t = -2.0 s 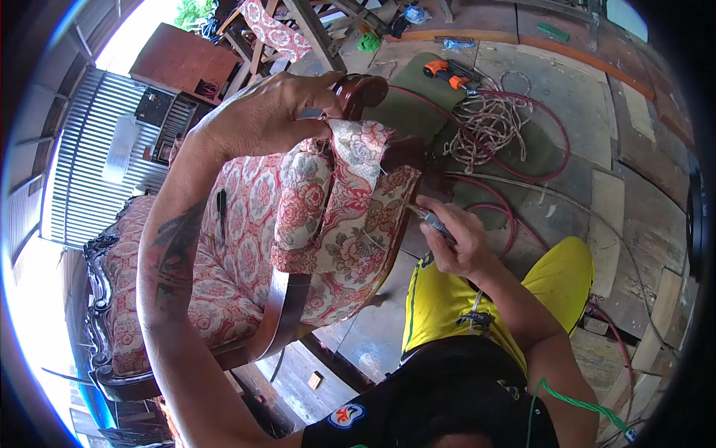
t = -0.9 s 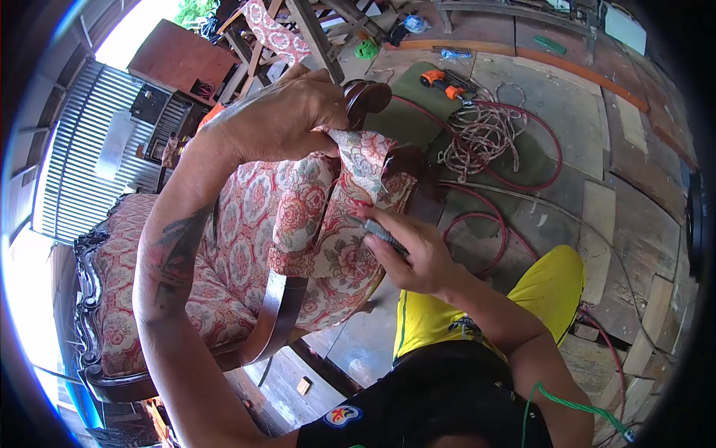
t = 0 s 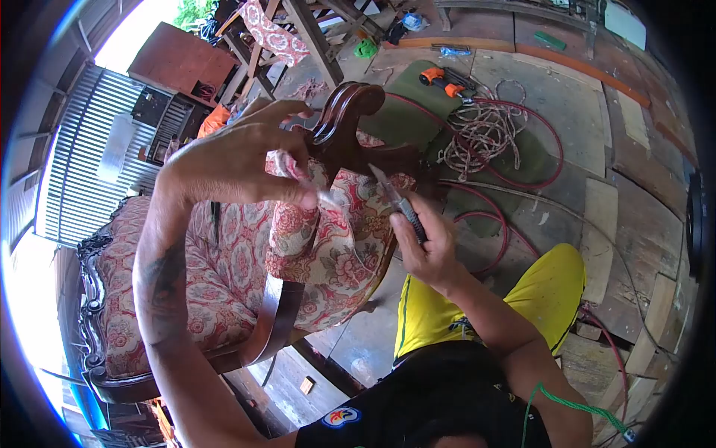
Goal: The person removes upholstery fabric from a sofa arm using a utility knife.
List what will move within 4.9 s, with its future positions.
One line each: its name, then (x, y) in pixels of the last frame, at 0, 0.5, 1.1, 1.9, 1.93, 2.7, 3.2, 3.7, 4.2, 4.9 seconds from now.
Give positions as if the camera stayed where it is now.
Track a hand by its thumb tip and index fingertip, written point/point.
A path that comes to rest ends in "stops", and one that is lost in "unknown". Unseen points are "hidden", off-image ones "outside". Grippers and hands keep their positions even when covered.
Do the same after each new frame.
utility knife: (401, 203) (392, 195) (369, 182) (340, 187) (340, 186) (350, 177) (515, 197) (560, 260) (530, 296) (636, 299)
floral upholstery fabric piece: (304, 179) (309, 210) (306, 209) (305, 210) (305, 210) (304, 212) (303, 223) (312, 216) (307, 187) (298, 158)
left hand: (305, 200)/(297, 165) (287, 170)/(306, 147) (291, 162)/(289, 149) (274, 171)/(286, 151) (274, 170)/(286, 151) (286, 173)/(284, 157) (292, 188)/(287, 162) (306, 201)/(285, 173) (333, 174)/(297, 164) (398, 171)/(362, 102)
right hand: (393, 220)/(394, 191) (389, 213)/(385, 187) (378, 197)/(372, 163) (357, 206)/(346, 169) (355, 206)/(347, 170) (378, 203)/(371, 163) (521, 200)/(508, 209) (568, 250)/(555, 243) (533, 281)/(523, 281) (630, 294)/(616, 304)

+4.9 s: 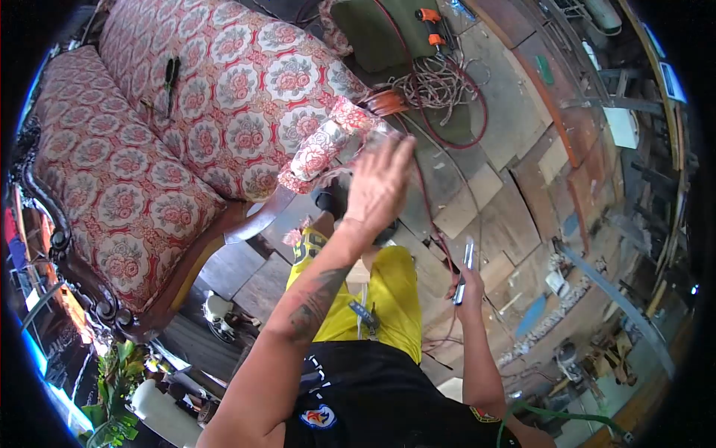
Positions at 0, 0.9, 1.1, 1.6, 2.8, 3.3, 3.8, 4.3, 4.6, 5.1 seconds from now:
utility knife: (465, 267) (399, 170) (388, 177) (366, 150) (364, 147) (363, 147) (363, 149) (372, 182) (373, 170) (364, 159)
floral upholstery fabric piece: (341, 129) (348, 115) (350, 116) (346, 119) (351, 119) (348, 117) (350, 117) (349, 118) (346, 115) (355, 113)
left hand: (399, 176)/(407, 140) (343, 123)/(353, 103) (345, 117)/(352, 104) (353, 113)/(352, 106) (353, 109)/(356, 108) (350, 115)/(354, 109) (350, 111)/(352, 109) (347, 105)/(350, 103) (349, 113)/(349, 109) (352, 111)/(354, 108)
right hand: (463, 263)/(456, 261) (391, 175)/(393, 170) (384, 183)/(385, 177) (361, 158)/(368, 150) (358, 155)/(368, 149) (355, 154)/(368, 150) (354, 154)/(373, 161) (363, 187)/(374, 184) (363, 175)/(373, 174) (358, 162)/(367, 159)

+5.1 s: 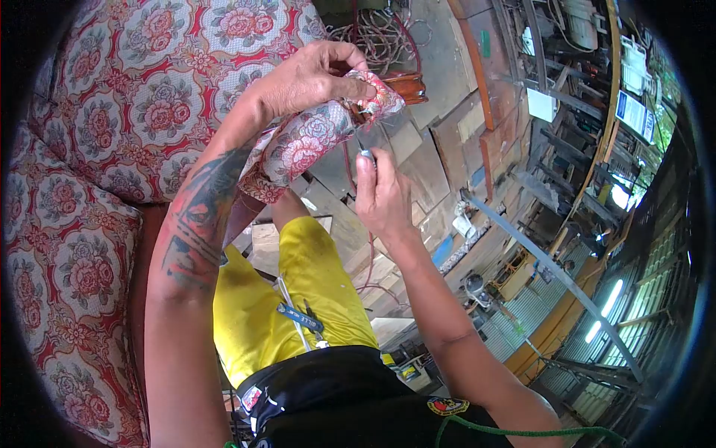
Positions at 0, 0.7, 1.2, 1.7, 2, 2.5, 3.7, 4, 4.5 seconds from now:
utility knife: (366, 155) (371, 137) (367, 139) (368, 142) (369, 145) (397, 171) hidden hidden hidden
floral upholstery fabric piece: (378, 99) (370, 99) (366, 101) (367, 101) (366, 101) (361, 94) stops
left hand: (370, 93)/(366, 86) (366, 89)/(360, 86) (368, 90)/(364, 89) (367, 91)/(363, 88) (364, 87)/(357, 87) (351, 86)/(353, 88) stops
right hand: (360, 160)/(366, 153) (364, 148)/(375, 138) (359, 147)/(370, 139) (355, 147)/(371, 149) (359, 149)/(373, 152) (395, 183)/(385, 182) (358, 128)/(344, 79) (360, 135)/(349, 80) (361, 134)/(342, 77)

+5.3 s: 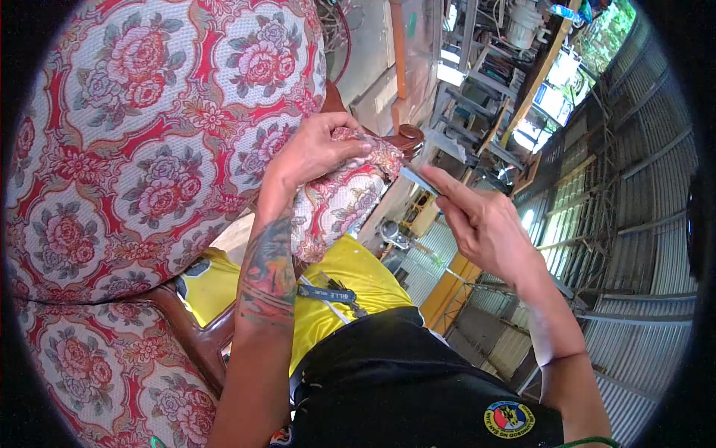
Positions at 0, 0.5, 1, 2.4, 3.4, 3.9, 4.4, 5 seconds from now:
utility knife: (428, 187) (417, 181) (407, 178) hidden (433, 141) (427, 127) (417, 152) (402, 168)
left hand: (367, 151)/(361, 143) (372, 149)/(370, 142) (372, 148)/(368, 143) (371, 150)/(368, 144) (363, 151)/(355, 144) (358, 178)/(352, 143) (364, 153)/(360, 145) (364, 149)/(361, 142)
right hand: (446, 207)/(426, 165) (436, 205)/(410, 161) (425, 195)/(396, 158) (438, 208)/(394, 166) (448, 157)/(427, 126) (441, 144)/(420, 115) (439, 167)/(405, 135) (432, 180)/(389, 151)

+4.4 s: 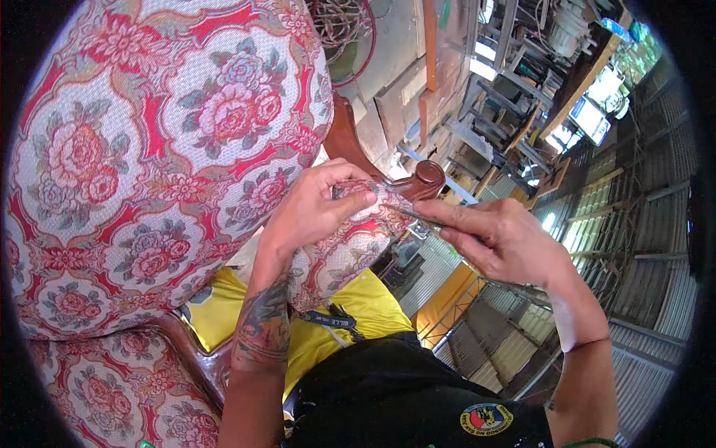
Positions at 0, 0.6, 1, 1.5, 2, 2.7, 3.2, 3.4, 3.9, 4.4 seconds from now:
utility knife: (430, 222) (410, 236) (402, 234) (419, 238) (426, 248) (413, 223) (403, 223) (400, 223) (417, 213) (429, 217)
left hand: (371, 202)/(368, 188) (372, 198)/(370, 184) (371, 199)/(372, 183) (371, 198)/(374, 180) (370, 198)/(369, 185) (365, 201)/(360, 193) (364, 201)/(356, 196) (362, 203)/(355, 197) (361, 203)/(353, 197) (364, 202)/(362, 193)
right hand: (454, 241)/(418, 201) (442, 253)/(397, 216) (442, 252)/(394, 216) (448, 261)/(383, 227) (451, 274)/(396, 232) (441, 232)/(398, 213) (434, 227)/(386, 212) (431, 228)/(380, 215) (442, 227)/(382, 216) (452, 232)/(397, 211)

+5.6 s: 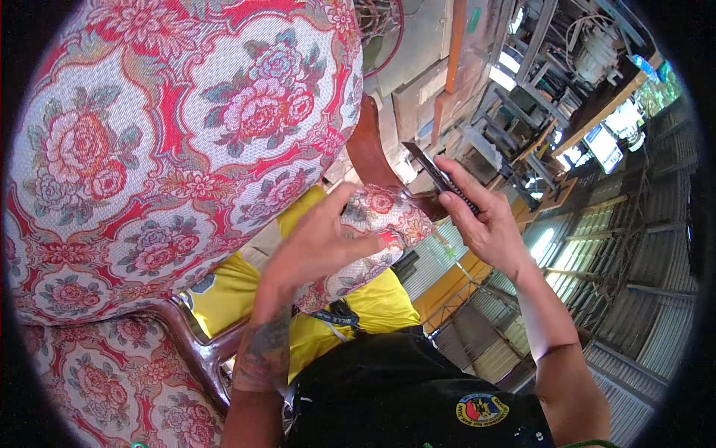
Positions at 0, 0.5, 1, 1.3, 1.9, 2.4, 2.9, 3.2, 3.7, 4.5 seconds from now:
utility knife: (441, 178) (438, 163) (439, 154) (444, 152) (398, 223) (388, 223) (410, 198) (407, 196) (415, 193) (421, 197)
floral upholstery fabric piece: (388, 215) (387, 218) (388, 219) (385, 217) (373, 200) stops
left hand: (388, 240)/(380, 198) (386, 248)/(385, 213) (387, 247)/(384, 210) (362, 228)/(363, 225) (361, 214)/(361, 216) (361, 212)/(362, 213) (359, 212)/(360, 215) (359, 214)/(360, 216) (358, 214)/(359, 215) (372, 218)/(374, 217)
right hand: (442, 201)/(436, 162) (443, 182)/(433, 147) (446, 166)/(432, 139) (453, 168)/(438, 136) (431, 212)/(386, 221) (419, 205)/(388, 218) (436, 200)/(384, 219) (436, 198)/(380, 221) (451, 196)/(394, 214) (445, 211)/(394, 216)

